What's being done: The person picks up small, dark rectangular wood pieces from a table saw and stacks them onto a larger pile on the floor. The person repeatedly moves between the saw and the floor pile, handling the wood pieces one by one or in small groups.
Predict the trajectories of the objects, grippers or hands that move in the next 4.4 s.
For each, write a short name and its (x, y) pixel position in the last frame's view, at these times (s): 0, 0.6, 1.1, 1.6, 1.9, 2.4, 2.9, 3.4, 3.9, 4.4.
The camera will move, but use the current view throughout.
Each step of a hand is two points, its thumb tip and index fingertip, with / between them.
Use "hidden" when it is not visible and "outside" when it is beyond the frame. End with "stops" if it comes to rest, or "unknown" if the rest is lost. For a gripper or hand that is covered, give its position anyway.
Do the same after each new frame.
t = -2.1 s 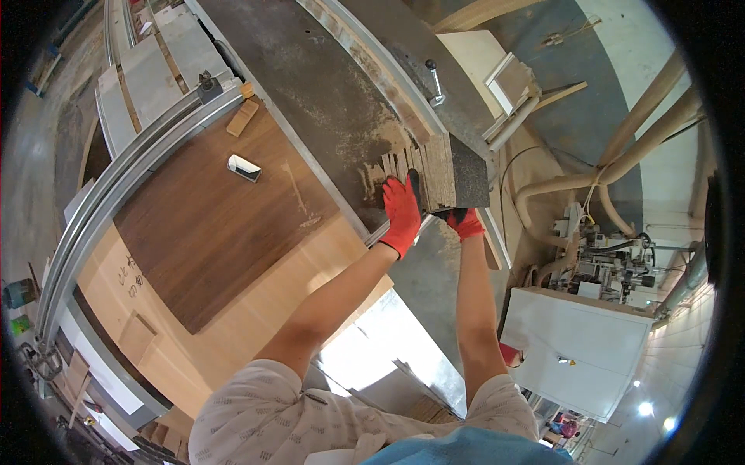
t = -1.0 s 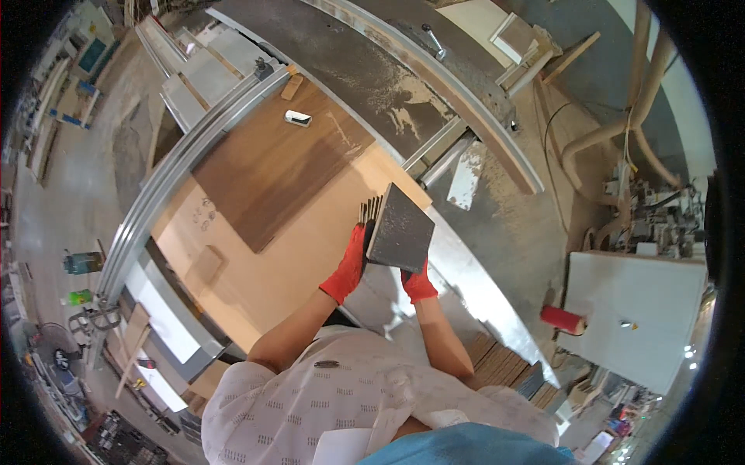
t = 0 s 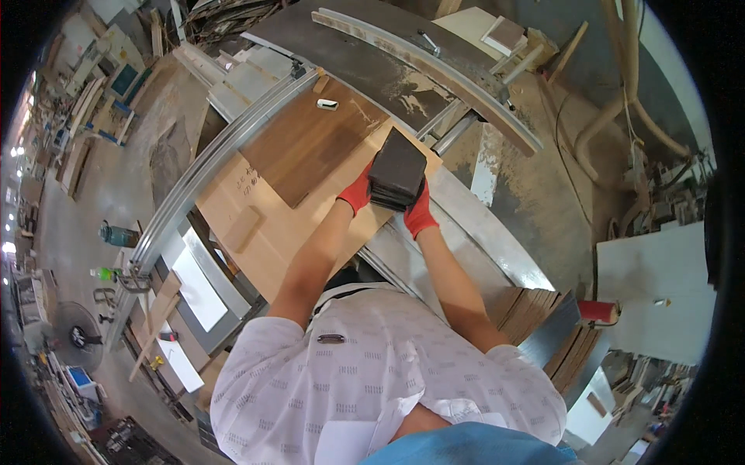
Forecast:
stack of dark angled wood pieces: (397, 170) (407, 180) (407, 178) (401, 174) (392, 175) (388, 175) (391, 176) (390, 179) (386, 179) (383, 176)
left hand: (370, 152)/(382, 151) (349, 186)/(377, 174) (344, 187)/(359, 179) (354, 167)/(378, 153) (346, 135)/(371, 146) (376, 166)/(382, 146) (367, 172)/(374, 158) (363, 204)/(356, 194) (362, 202)/(357, 199) (359, 204)/(356, 191)
right hand: (424, 174)/(407, 168) (424, 153)/(409, 152) (417, 156)/(401, 152) (427, 135)/(401, 137) (444, 161)/(428, 163) (432, 169)/(403, 159) (420, 186)/(405, 179) (381, 219)/(410, 189) stops

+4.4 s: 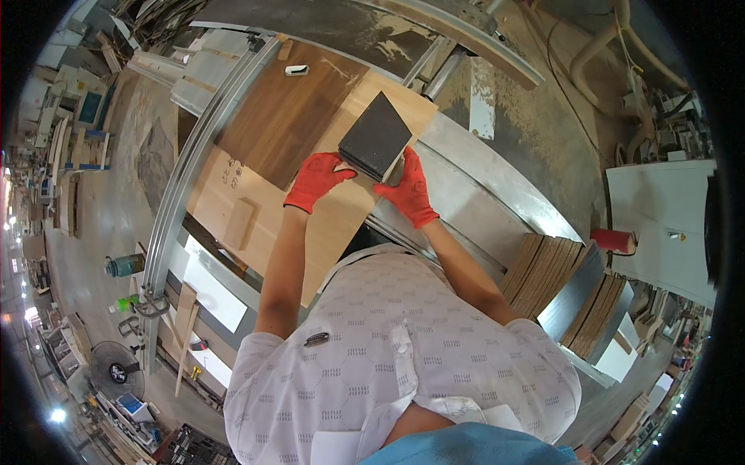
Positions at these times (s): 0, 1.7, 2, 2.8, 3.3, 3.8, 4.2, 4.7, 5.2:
left hand: (355, 173)/(349, 160) (349, 171)/(343, 150) (353, 176)/(345, 165) (349, 169)/(338, 166) (348, 168)/(329, 168) (345, 166)/(330, 165) (346, 166)/(340, 163) (348, 165)/(347, 155) (343, 166)/(344, 151)

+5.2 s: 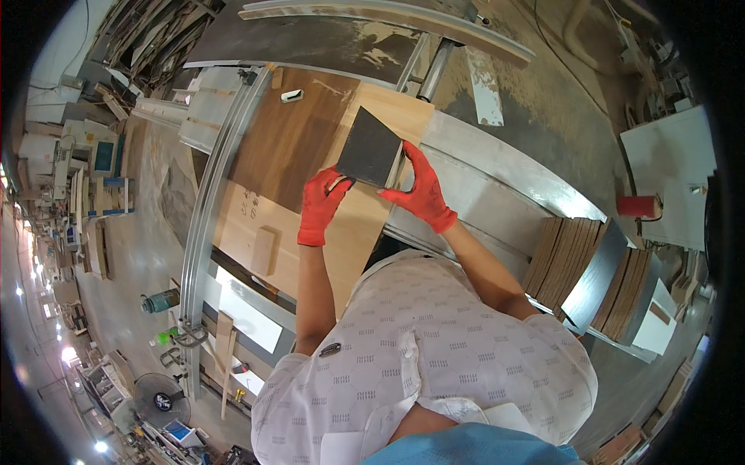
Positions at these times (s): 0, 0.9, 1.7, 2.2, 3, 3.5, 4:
stack of dark angled wood pieces: (370, 150) (388, 144) (398, 186) (403, 191) (361, 275) (359, 330) (347, 400)
left hand: (348, 184)/(347, 169) (352, 167)/(367, 148) (350, 180)/(374, 175) (359, 187)/(384, 179) (328, 286)/(343, 266) (339, 364)/(346, 336) (351, 421)/(347, 406)
right hand: (383, 193)/(405, 143) (418, 136)/(409, 135) (418, 164)/(400, 166) (416, 158)/(393, 158) (376, 233)/(347, 245) (354, 307)/(346, 318) (365, 405)/(352, 402)

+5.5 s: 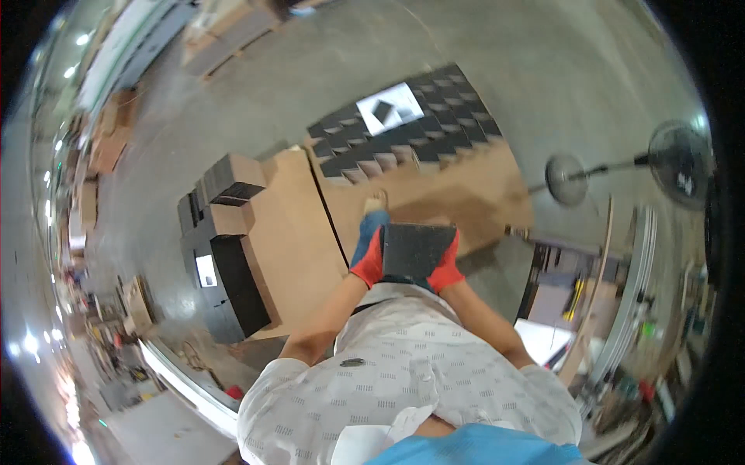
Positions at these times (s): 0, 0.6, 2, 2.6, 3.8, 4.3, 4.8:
stack of dark angled wood pieces: (417, 252) (408, 196) (404, 174) (406, 163) (401, 169) stops
left hand: (389, 224)/(408, 232) (400, 186)/(405, 189) (385, 182)/(394, 179) (397, 173)/(398, 170) (339, 234)/(340, 231) (369, 244)/(368, 242) (344, 261)/(343, 259)
right hand: (457, 227)/(420, 223) (429, 214)/(412, 205) (421, 184)/(414, 179) (426, 195)/(418, 194) (447, 321)/(446, 327) (459, 316)/(461, 317) (446, 289)/(450, 293)

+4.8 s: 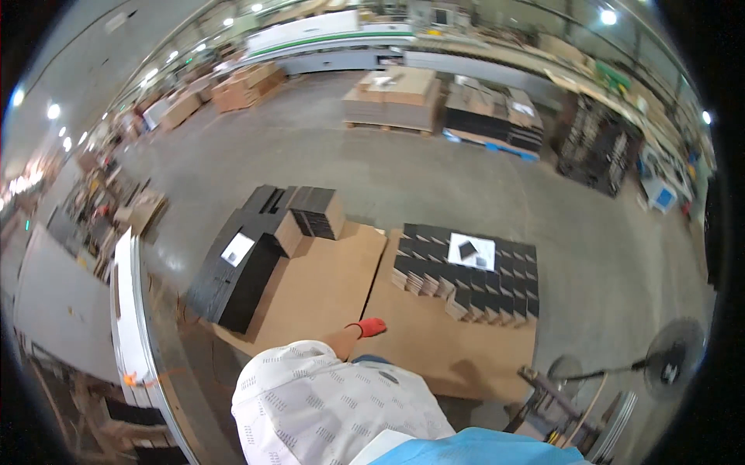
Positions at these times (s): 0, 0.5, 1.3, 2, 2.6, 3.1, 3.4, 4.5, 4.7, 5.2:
dark rectangular wood board: hidden (150, 439) (150, 439) (150, 439) (125, 454) outside hidden hidden hidden hidden
left hand: (391, 334)/(389, 333) (306, 368)/(306, 371) (314, 459)/(315, 459) outside outside outside unknown
right hand: (444, 412)/(444, 418) (460, 391)/(465, 398) (386, 345)/(389, 344) (151, 456)/(142, 447) (129, 461)/(122, 452) unknown

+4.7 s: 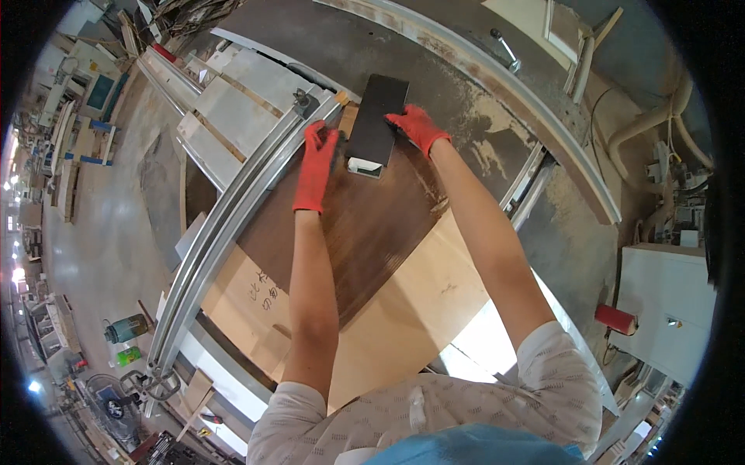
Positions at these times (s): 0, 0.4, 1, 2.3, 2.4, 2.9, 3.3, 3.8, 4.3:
dark rectangular wood board: (376, 123) (388, 113) (374, 113) (369, 99) (370, 100) (372, 100) (364, 95) (377, 115) (391, 126)
sliding saw table with wooden jig and metal fence: (332, 267) (332, 267) (318, 262) (317, 235) (318, 236) (319, 236) (323, 238) (330, 255) (340, 266)
left hand: (357, 141)/(334, 119) (404, 139)/(364, 111) (391, 145)/(359, 120) (379, 121)/(344, 105) (378, 120)/(344, 105) (379, 120)/(345, 104) (385, 121)/(346, 101) (394, 131)/(354, 108) (429, 152)/(387, 124)
right hand: (391, 117)/(402, 116) (393, 115)/(405, 112) (291, 177)/(292, 161) (239, 175)/(241, 153) (240, 174)/(241, 153) (241, 172)/(243, 151) (244, 171)/(244, 150) (239, 180)/(238, 154) (488, 330)/(497, 312)

